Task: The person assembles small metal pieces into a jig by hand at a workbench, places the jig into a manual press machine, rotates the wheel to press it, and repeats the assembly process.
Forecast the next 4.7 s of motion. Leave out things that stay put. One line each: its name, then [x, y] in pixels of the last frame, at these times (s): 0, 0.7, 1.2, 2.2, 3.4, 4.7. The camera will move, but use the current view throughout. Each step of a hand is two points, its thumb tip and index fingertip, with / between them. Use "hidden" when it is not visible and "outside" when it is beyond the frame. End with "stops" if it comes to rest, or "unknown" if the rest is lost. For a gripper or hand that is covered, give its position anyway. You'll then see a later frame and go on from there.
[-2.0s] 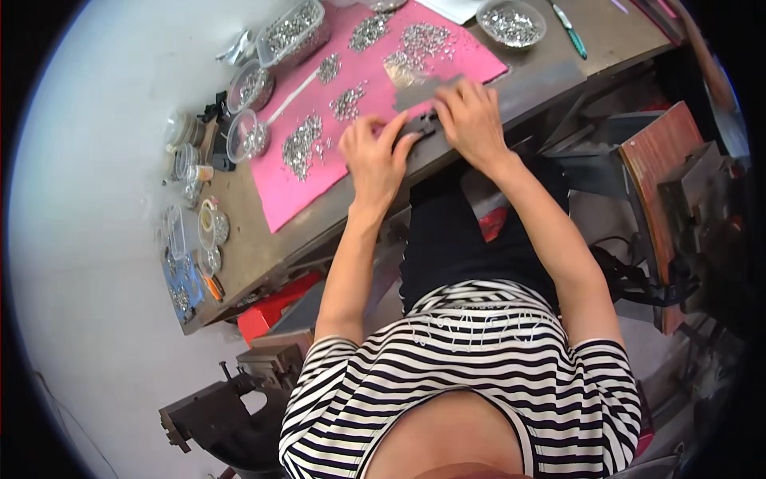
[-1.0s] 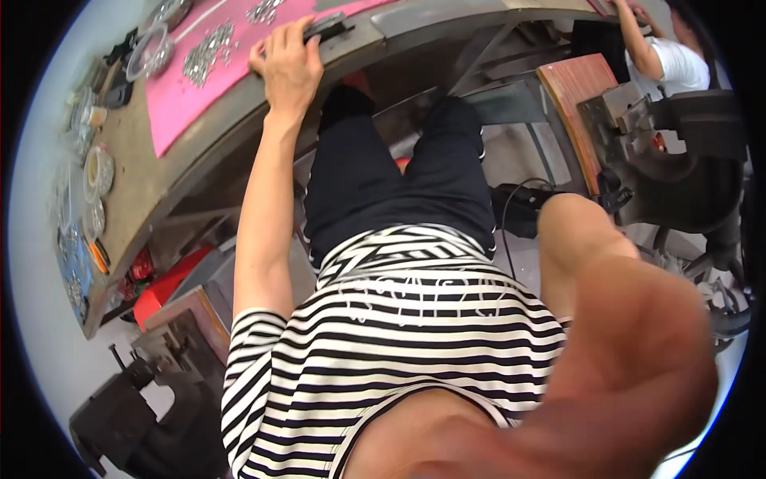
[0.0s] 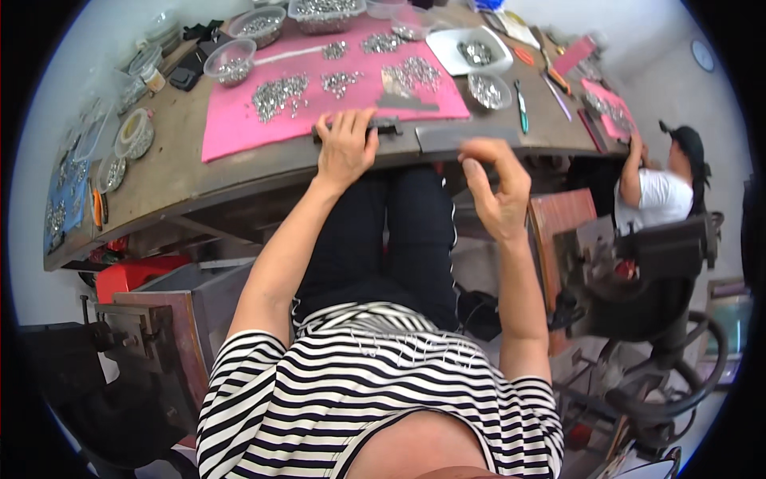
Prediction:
left hand: [372, 131]/[372, 108] [372, 145]/[375, 123] [370, 145]/[377, 121] [363, 114]/[363, 97] [323, 58]/[320, 57] [351, 109]/[350, 105]
right hand: [470, 158]/[465, 152] [385, 81]/[386, 79] [402, 115]/[403, 110] [405, 111]/[397, 104] [368, 108]/[372, 105] [387, 128]/[386, 123]

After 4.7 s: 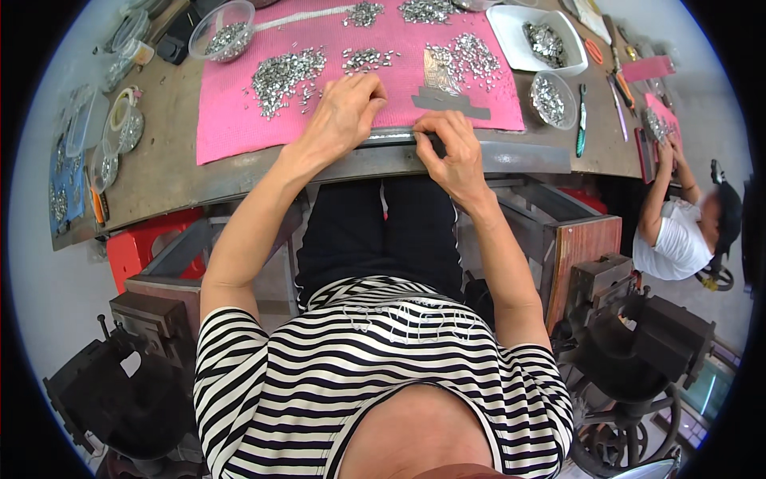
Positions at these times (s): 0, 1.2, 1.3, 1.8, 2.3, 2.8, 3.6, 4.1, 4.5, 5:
left hand: [381, 102]/[379, 95] [405, 132]/[404, 125] [406, 133]/[404, 126] [406, 134]/[405, 127] [411, 137]/[403, 133] [342, 30]/[340, 24] [390, 94]/[385, 89] [392, 98]/[393, 91] [394, 127]/[394, 121] [396, 134]/[399, 129]
right hand: [422, 133]/[422, 128] [427, 137]/[426, 130] [433, 136]/[433, 128] [443, 127]/[444, 121] [442, 129]/[443, 123] [441, 132]/[442, 126] [460, 110]/[460, 103] [444, 101]/[440, 95] [444, 103]/[437, 96] [451, 106]/[448, 100]

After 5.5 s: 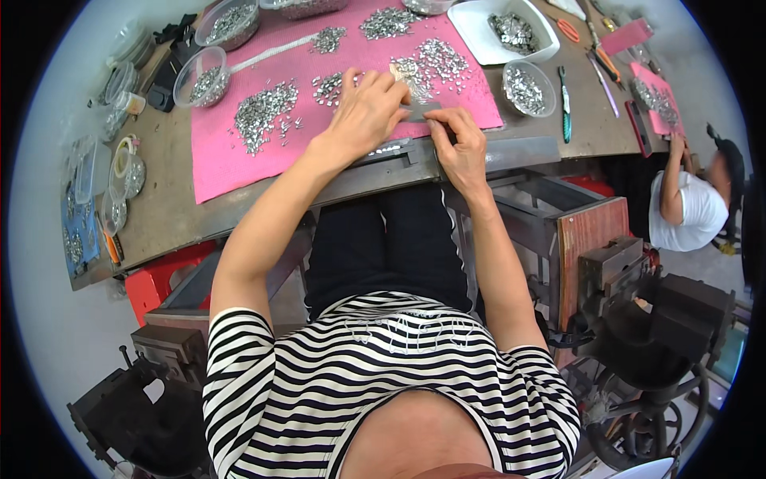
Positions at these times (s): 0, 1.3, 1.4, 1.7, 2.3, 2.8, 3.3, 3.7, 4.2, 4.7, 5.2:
left hand: [404, 112]/[404, 100] [369, 138]/[367, 135] [371, 138]/[369, 135] [373, 142]/[372, 138] [380, 150]/[378, 144] [381, 146]/[378, 137] [401, 100]/[399, 91] [390, 100]/[393, 89] [392, 97]/[399, 91] [383, 102]/[390, 98] [375, 135]/[373, 126]
right hand: [432, 123]/[429, 116] [412, 107]/[418, 105] [410, 107]/[417, 105] [411, 107]/[418, 104] [429, 118]/[426, 109] [422, 129]/[424, 125] [421, 131]/[421, 130] [419, 132]/[420, 132] [400, 142]/[402, 140] stops

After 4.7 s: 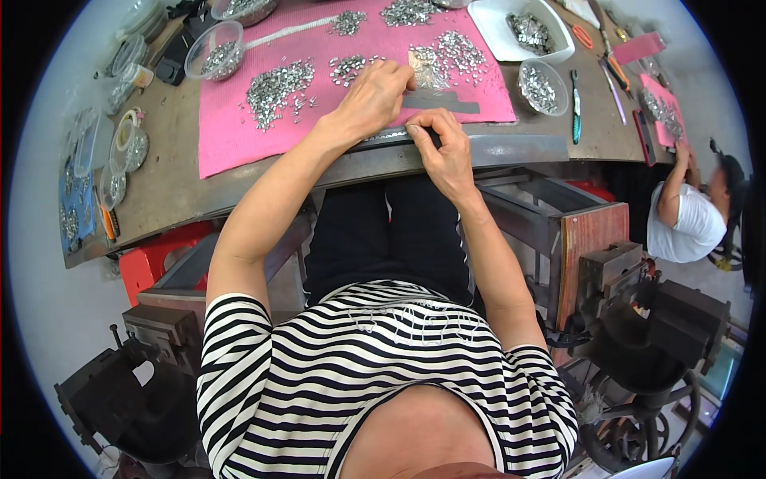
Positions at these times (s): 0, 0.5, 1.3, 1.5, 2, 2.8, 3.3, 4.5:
dark metal slotted jig: [370, 141] [374, 137] [373, 139] [373, 139] [374, 140] [375, 141] [388, 127] [376, 143]
left hand: [399, 88]/[407, 86] [390, 120]/[388, 110] [397, 125]/[392, 111] [399, 126]/[391, 110] [398, 127]/[393, 111] [403, 137]/[421, 119] [384, 129]/[394, 118] [308, 120]/[304, 116]
right hand: [412, 128]/[415, 126] [410, 128]/[413, 127] [411, 129]/[415, 127] [411, 130]/[414, 126] [425, 127]/[422, 119] [425, 127]/[424, 121] [405, 123]/[405, 119] [332, 104]/[333, 96]

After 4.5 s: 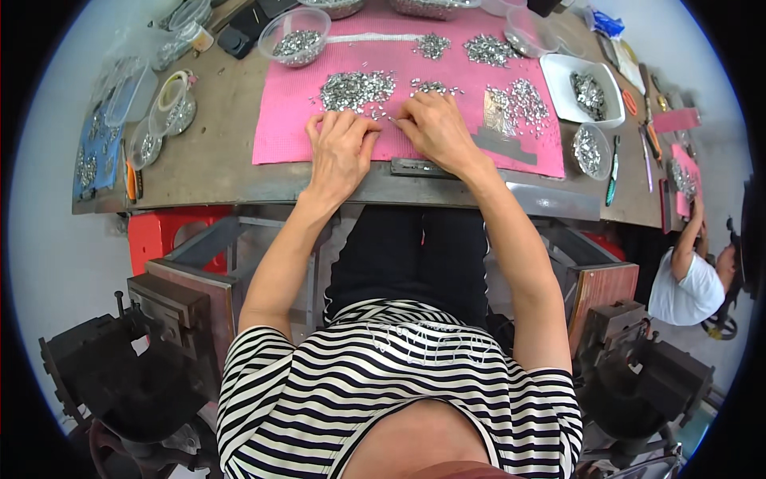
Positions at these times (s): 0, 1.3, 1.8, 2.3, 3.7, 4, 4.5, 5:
left hand: [376, 133]/[374, 127] [409, 150]/[408, 146] [426, 164]/[425, 160] [412, 168]/[411, 157] [373, 137]/[371, 133] [373, 138]/[371, 132] [373, 141]/[371, 134] [379, 140]/[378, 136]
right hand: [400, 122]/[403, 115] [442, 169]/[441, 160] [470, 154]/[467, 146] [401, 121]/[409, 115] [442, 154]/[441, 149] [383, 115]/[376, 110] [400, 119]/[398, 115] [402, 111]/[403, 106]

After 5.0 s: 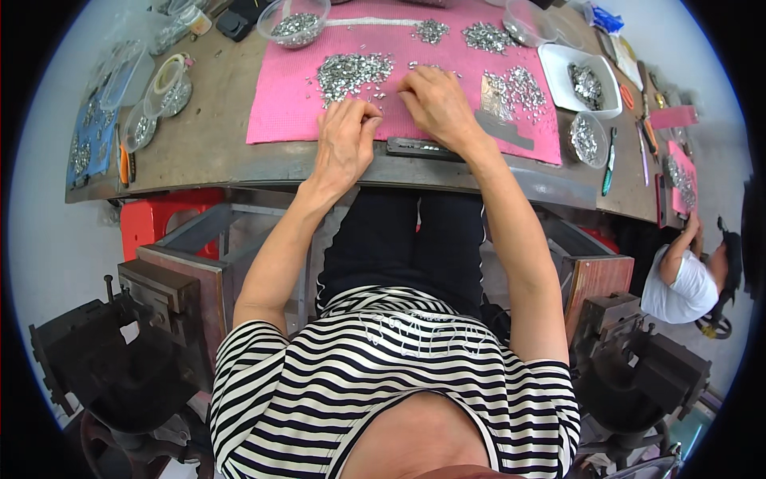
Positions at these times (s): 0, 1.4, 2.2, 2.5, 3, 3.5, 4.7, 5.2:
left hand: [376, 120]/[375, 117] [434, 153]/[436, 146] [375, 110]/[370, 107] [296, 84]/[291, 78] [237, 70]/[232, 62] [307, 95]/[305, 88] [443, 143]/[442, 139] [447, 145]/[445, 141]
right hand: [399, 93]/[401, 88] [440, 118]/[442, 110] [448, 143]/[453, 140] [457, 152]/[458, 150] [427, 114]/[423, 108] [374, 101]/[377, 96] [466, 151]/[467, 142] [496, 142]/[492, 138]

